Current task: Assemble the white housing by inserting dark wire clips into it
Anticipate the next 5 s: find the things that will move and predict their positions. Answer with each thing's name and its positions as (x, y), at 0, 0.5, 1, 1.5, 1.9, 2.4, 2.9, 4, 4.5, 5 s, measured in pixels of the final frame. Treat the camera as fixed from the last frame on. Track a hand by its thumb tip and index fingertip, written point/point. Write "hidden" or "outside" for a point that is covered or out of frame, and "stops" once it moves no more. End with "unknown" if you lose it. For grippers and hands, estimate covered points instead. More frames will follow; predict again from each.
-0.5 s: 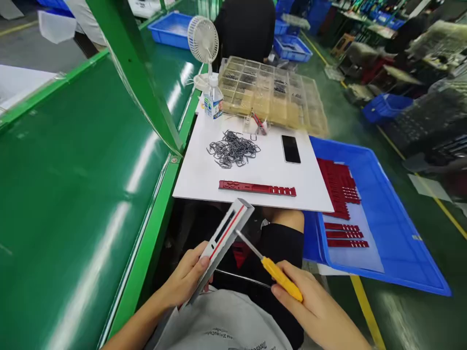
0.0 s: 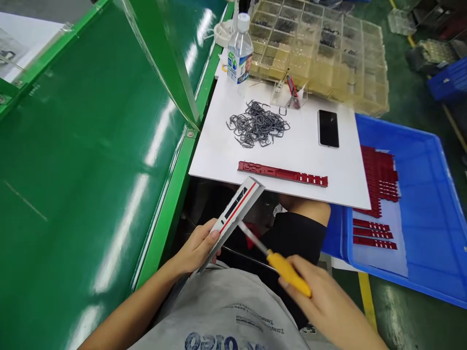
white train-shaped housing with red stripe: (221, 231) (222, 230) (224, 227) (210, 220) (209, 215) (234, 221) (284, 228) (286, 173) (283, 179) (272, 196)
yellow air blow gun: (287, 273) (270, 312) (285, 283) (346, 225) hidden hidden hidden hidden hidden hidden
left hand: (220, 231)/(225, 238) (221, 229)/(225, 238) (223, 229)/(223, 241) (199, 212)/(215, 211) (195, 216)/(211, 201) (228, 235)/(227, 227) (240, 228)/(245, 216) (259, 171)/(256, 160) (255, 195)/(261, 171) (252, 206)/(266, 189)
right hand: (280, 281)/(282, 285) (284, 311)/(282, 307) (287, 289)/(288, 291) (319, 241)/(317, 226) unknown

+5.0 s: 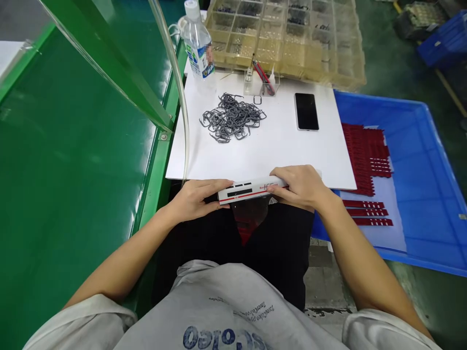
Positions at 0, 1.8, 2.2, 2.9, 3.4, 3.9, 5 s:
white train-shaped housing with red stripe: (248, 190) (155, 200) (197, 214) (223, 214) (230, 228) (242, 247) (253, 242)
left hand: (226, 203)/(236, 184) (164, 220)/(175, 214) (211, 225)/(206, 222) (224, 230)/(219, 229) (231, 246)/(227, 244) (239, 262)/(233, 259) (238, 267)/(243, 249)

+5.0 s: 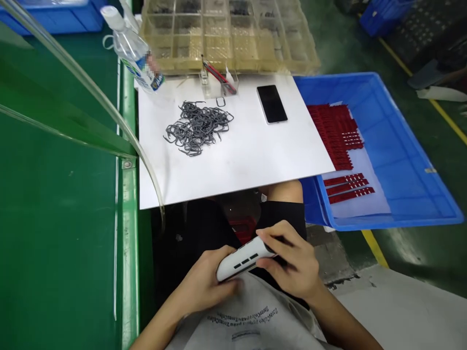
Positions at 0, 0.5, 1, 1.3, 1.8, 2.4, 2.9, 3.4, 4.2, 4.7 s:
white train-shaped housing with red stripe: (244, 259) (114, 262) (180, 232) (180, 228) (186, 228) (198, 228) (201, 231) (211, 246) (244, 272) (249, 269)
dark wire clip: hidden hidden hidden hidden hidden (240, 141) (206, 209) hidden hidden hidden
left hand: (237, 287)/(239, 265) (117, 289)/(141, 244) (194, 249)/(185, 237) (192, 244)/(187, 241) (198, 244)/(189, 243) (202, 237)/(200, 242) (213, 247)/(202, 247) (222, 264)/(213, 260) (240, 284)/(232, 282) (246, 278)/(239, 274)
right hand: (259, 254)/(257, 229) (220, 263)/(221, 252) (182, 144)/(184, 152) (182, 148)/(182, 152) (182, 124)/(185, 133) (237, 144)/(229, 142) (216, 212)/(203, 203) (221, 248)/(207, 227) (269, 277)/(262, 256) (279, 275)/(271, 255)

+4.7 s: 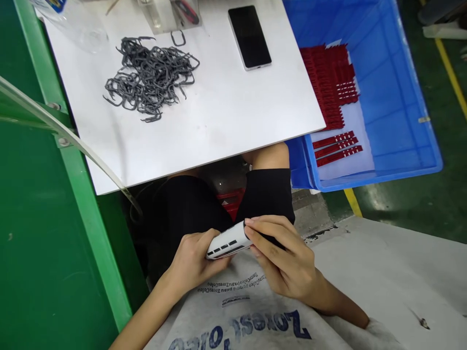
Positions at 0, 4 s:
right hand: (259, 245)/(246, 229) (386, 51)/(345, 57)

